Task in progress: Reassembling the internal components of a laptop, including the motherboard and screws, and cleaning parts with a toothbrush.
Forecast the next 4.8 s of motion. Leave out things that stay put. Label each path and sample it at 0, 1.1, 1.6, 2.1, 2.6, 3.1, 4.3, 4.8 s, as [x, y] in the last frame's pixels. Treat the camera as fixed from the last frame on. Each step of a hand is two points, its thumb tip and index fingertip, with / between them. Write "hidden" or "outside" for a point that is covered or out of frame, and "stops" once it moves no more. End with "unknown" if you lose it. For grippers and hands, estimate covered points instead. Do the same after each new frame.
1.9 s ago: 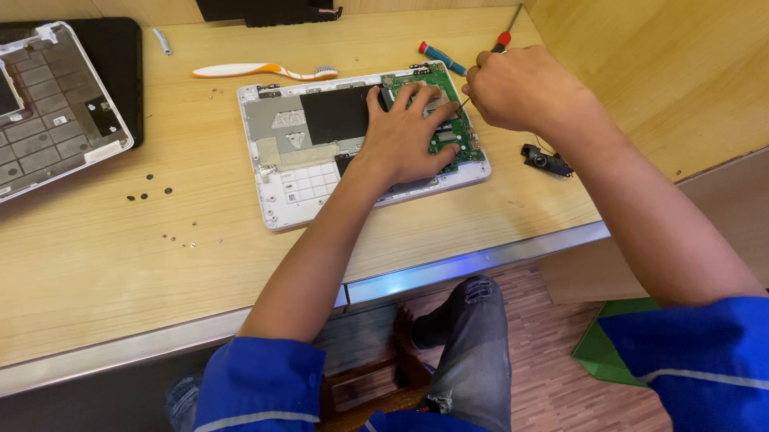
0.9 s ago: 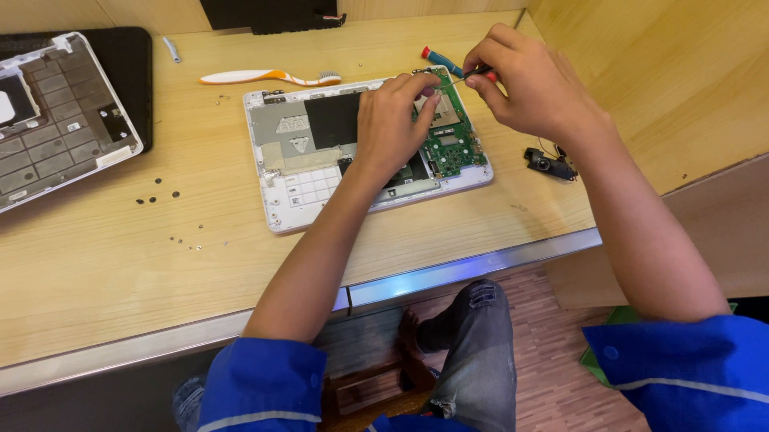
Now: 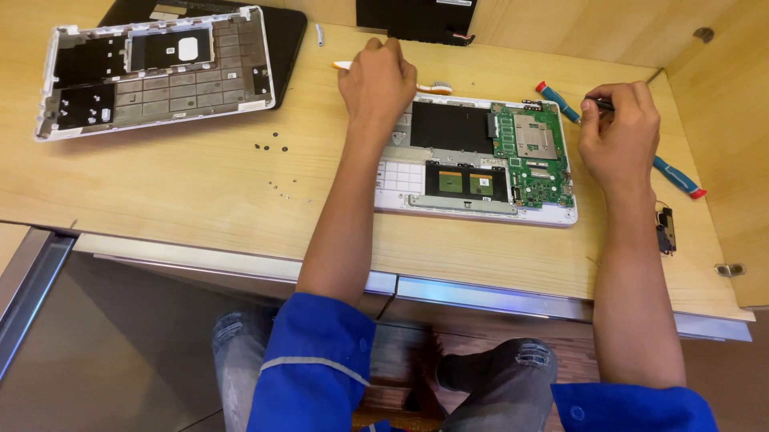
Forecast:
small black precision screwdriver: [597, 103] [590, 107] [597, 102] [604, 86] [580, 79] [590, 49] [583, 69] [582, 69]
left hand: [400, 65]/[396, 67] [432, 62]/[428, 59] [464, 109]/[454, 89] [460, 108]/[454, 94] [453, 104]/[458, 96] stops
right hand: [592, 103]/[592, 99] [582, 107]/[579, 108] [581, 100]/[594, 99] [594, 89]/[596, 88] [566, 87]/[575, 79] [581, 57]/[585, 40] [582, 78]/[577, 71] [570, 73]/[575, 65]

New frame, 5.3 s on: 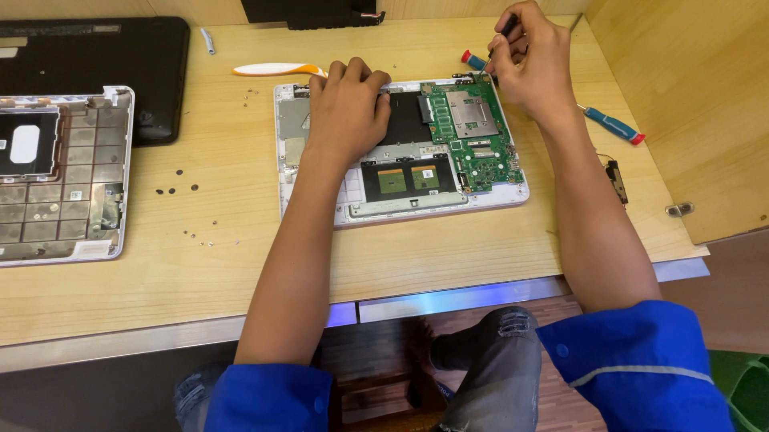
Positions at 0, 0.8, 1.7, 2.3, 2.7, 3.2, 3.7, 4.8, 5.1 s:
small black precision screwdriver: [505, 31] [494, 50] [501, 53] [500, 53] [490, 56] hidden hidden hidden [601, 55]
right hand: [500, 36]/[499, 32] [499, 24]/[508, 35] [521, 37]/[517, 44] [509, 35]/[522, 42] [525, 46]/[504, 58] [504, 51]/[505, 55] [526, 59]/[509, 61] [517, 55]/[492, 54] [593, 61]/[601, 59]

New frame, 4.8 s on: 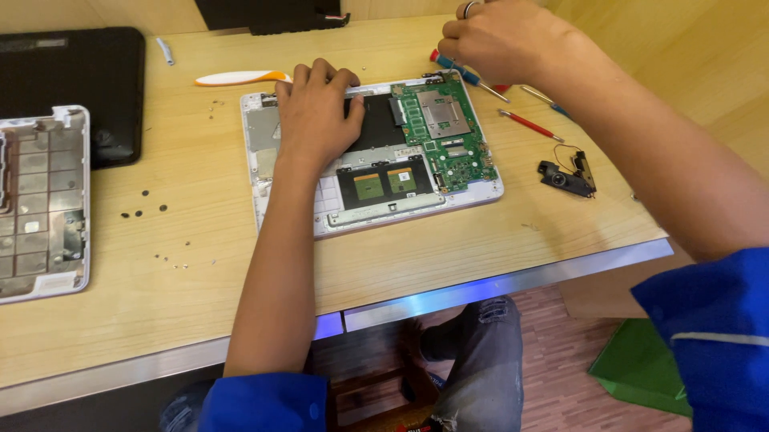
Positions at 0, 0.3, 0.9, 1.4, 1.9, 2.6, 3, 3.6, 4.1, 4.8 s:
small black precision screwdriver: hidden [558, 46] [547, 90] [471, 101] stops
teal screwdriver with red cap: [556, 107] [556, 107] [572, 110] [560, 85] [509, 73] [478, 52] [477, 47] [454, 45] stops
right hand: [481, 50]/[457, 50] [554, 53]/[562, 50] [574, 118]/[579, 103] [594, 92]/[596, 83] [531, 71]/[530, 61] [494, 55]/[499, 49] [487, 52]/[497, 43] [507, 34]/[503, 32] [452, 53]/[494, 48] [499, 31]/[483, 34]

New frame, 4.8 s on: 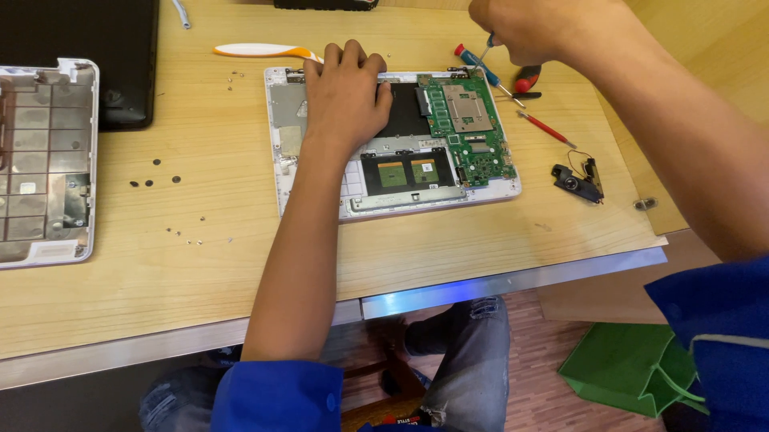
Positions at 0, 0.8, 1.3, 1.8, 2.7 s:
large red and black screwdriver: [527, 77] [527, 77] [553, 51] [635, 33] [588, 31]
teal screwdriver with red cap: [491, 41] [589, 82] [597, 92] [607, 106] [607, 106]
right hand: [528, 35]/[513, 36] [587, 86]/[606, 97] [529, 61]/[553, 81] [637, 33]/[623, 37] [571, 29]/[595, 27]

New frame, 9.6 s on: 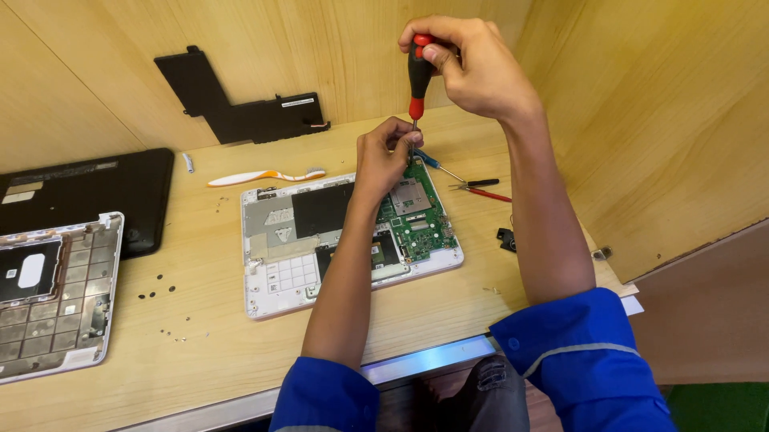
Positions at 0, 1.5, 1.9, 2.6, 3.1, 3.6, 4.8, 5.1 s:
small black precision screwdriver: [479, 182] [479, 182] [479, 182] [479, 182] [474, 192] [468, 177] [456, 217] [456, 217]
large red and black screwdriver: [418, 96] hidden [522, 157] [512, 162] [512, 162] [512, 162] [512, 162] hidden
red tweezers: [487, 193] [487, 193] [487, 193] [484, 199] [483, 199] [482, 202] [438, 145] [438, 145]
left hand: [413, 135]/[417, 139] [426, 147]/[422, 143] [420, 147]/[421, 147] [399, 132]/[405, 129] [461, 193]/[457, 197] [448, 188]/[447, 196] [423, 137]/[425, 145] [397, 124]/[410, 132]

